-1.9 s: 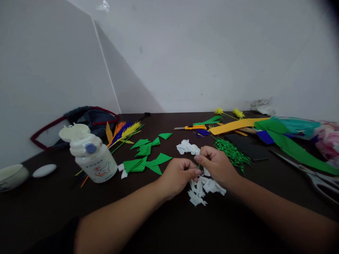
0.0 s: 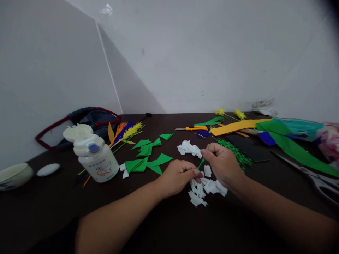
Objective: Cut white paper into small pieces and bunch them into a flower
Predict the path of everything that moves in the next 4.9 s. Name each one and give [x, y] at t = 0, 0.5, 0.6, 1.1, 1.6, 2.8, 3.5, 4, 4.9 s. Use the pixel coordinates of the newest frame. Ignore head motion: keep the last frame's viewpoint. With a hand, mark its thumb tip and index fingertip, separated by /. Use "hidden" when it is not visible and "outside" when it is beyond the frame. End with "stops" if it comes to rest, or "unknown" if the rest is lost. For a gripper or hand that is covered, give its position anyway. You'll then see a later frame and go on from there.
twisted green paper strip: [201, 163] [197, 162] [197, 162] [199, 162] [203, 163] [197, 165] [198, 165] [217, 158] hidden
left hand: [198, 169]/[202, 180] [198, 164]/[196, 169] [198, 164]/[196, 171] [198, 166]/[196, 173] [200, 171]/[194, 177] [197, 168]/[194, 174] [199, 169]/[196, 174] [191, 161]/[190, 161] [179, 154]/[181, 157]
right hand: [202, 151]/[210, 159] [198, 156]/[198, 160] [197, 156]/[202, 162] [198, 155]/[200, 159] [201, 150]/[213, 159] [195, 157]/[204, 165] [197, 154]/[203, 161] [209, 147]/[216, 154] [239, 146]/[245, 139]

